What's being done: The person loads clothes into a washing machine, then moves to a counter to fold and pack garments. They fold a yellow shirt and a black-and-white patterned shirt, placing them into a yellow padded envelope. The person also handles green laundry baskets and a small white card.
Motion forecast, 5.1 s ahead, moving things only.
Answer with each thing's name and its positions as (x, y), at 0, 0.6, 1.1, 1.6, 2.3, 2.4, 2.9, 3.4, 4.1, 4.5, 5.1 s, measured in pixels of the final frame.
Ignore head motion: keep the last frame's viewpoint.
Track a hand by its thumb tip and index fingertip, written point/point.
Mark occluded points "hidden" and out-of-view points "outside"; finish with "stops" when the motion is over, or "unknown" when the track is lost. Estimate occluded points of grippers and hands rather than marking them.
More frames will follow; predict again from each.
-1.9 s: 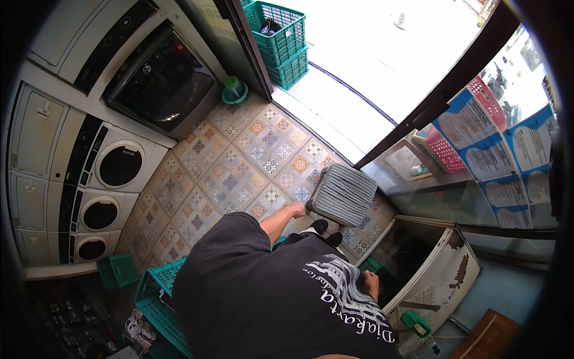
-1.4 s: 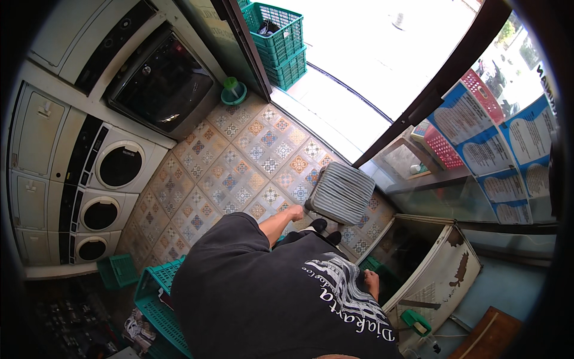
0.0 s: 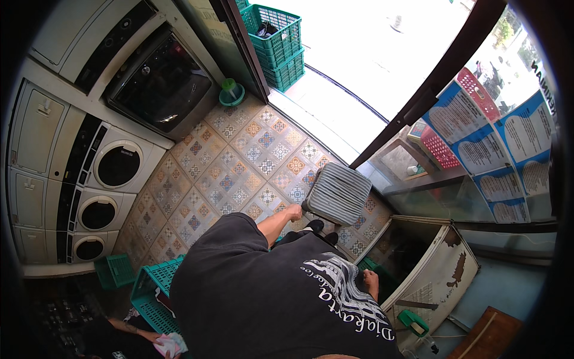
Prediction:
left hand: (296, 220)/(297, 219) (299, 222)/(298, 219) (300, 221)/(298, 220) (299, 223)/(297, 220) (299, 221)/(296, 222) (298, 221)/(295, 221) (292, 224)/(290, 221) (278, 233)/(276, 232) (219, 197)/(218, 197) (214, 203)/(216, 206) (182, 176)/(184, 178)

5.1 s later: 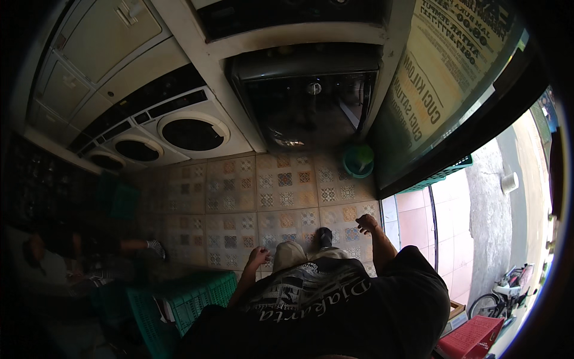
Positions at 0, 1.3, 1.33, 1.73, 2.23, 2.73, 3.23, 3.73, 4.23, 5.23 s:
dark glass washing machine door: (307, 108) (307, 108) (307, 108) (307, 108) (307, 108) (307, 108) (304, 111) (310, 144) (303, 161) (302, 114)
left hand: (269, 251)/(269, 251) (256, 196)/(254, 196) (255, 193)/(254, 193) (263, 159)/(262, 162) (268, 159)/(266, 160) (267, 161)/(265, 163) (258, 172)/(257, 174) (265, 162)/(265, 163) (259, 166)/(258, 168) (262, 151)/(259, 154)
right hand: (356, 219)/(358, 223) (348, 106)/(344, 121) (348, 105)/(344, 120) (346, 100)/(341, 116) (346, 95)/(342, 110) (378, 107)/(375, 114) (378, 108)/(368, 113) (363, 165)/(369, 168) (357, 177)/(354, 183) (361, 129)/(353, 136)

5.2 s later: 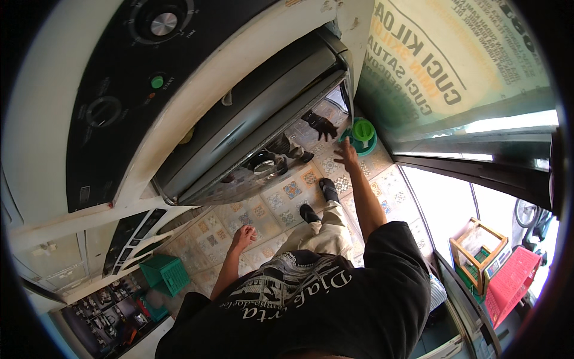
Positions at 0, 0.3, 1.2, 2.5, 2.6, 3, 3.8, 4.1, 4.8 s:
left hand: (253, 229)/(253, 229) (260, 236)/(260, 236) (267, 233)/(267, 231) (272, 226)/(272, 227) (272, 221)/(272, 222) (213, 163)/(207, 155) (228, 158)/(213, 154) (267, 216)/(260, 206) (286, 266)/(286, 267)
right hand: (348, 137)/(340, 142) (340, 154)/(329, 162) (330, 124)/(322, 146) (297, 134)/(304, 157) (297, 134)/(304, 158) (317, 143)/(317, 163) (355, 236)/(356, 241) (347, 264)/(351, 266) (359, 278)/(359, 277)

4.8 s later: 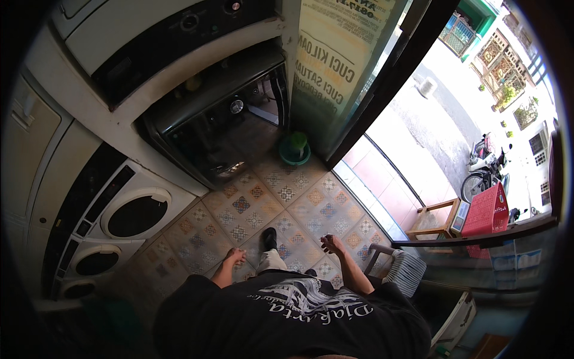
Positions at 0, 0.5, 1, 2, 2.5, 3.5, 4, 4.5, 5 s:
left hand: (245, 252)/(244, 255) (284, 281)/(280, 280) (280, 271)/(275, 275) (284, 282)/(280, 284) (293, 287)/(288, 288) stops
right hand: (323, 239)/(323, 243) (355, 296)/(353, 300) (349, 285)/(346, 288) (350, 287)/(348, 290) (352, 293)/(350, 294) stops

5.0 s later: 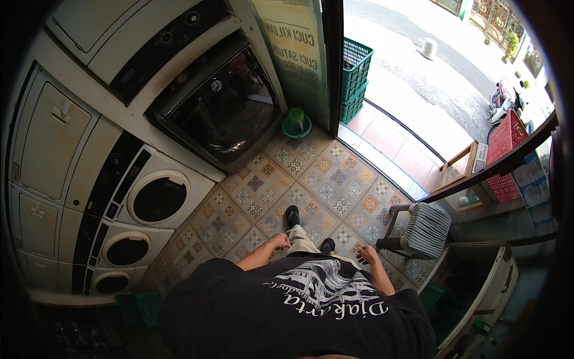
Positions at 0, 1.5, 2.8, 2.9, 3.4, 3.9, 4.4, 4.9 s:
left hand: (290, 245)/(288, 246) (288, 245)/(286, 245) (289, 247)/(288, 246) (290, 247)/(288, 246) (288, 247)/(287, 247) (295, 227)/(292, 226) (303, 206)/(301, 205) (305, 206)/(298, 204)

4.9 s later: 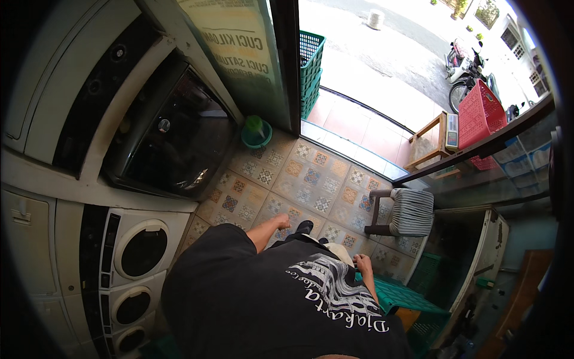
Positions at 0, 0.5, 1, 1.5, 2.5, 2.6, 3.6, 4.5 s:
green tape dispenser: (484, 284) (484, 284) (484, 284) (484, 284) (484, 284) (484, 284) (485, 283) (478, 301)
left hand: (292, 228)/(284, 227) (308, 223)/(300, 222) (366, 206)/(360, 205) (403, 225)/(399, 223) (451, 232)/(447, 232) (453, 232)/(449, 232) (463, 240)/(459, 238) (474, 263)/(471, 261)
right hand: (357, 255)/(354, 258) (363, 271)/(359, 276) (416, 273)/(412, 274) (420, 287)/(416, 287) (464, 282)/(461, 286) (465, 282)/(462, 287) (484, 282)/(480, 288) (476, 301)/(473, 308)

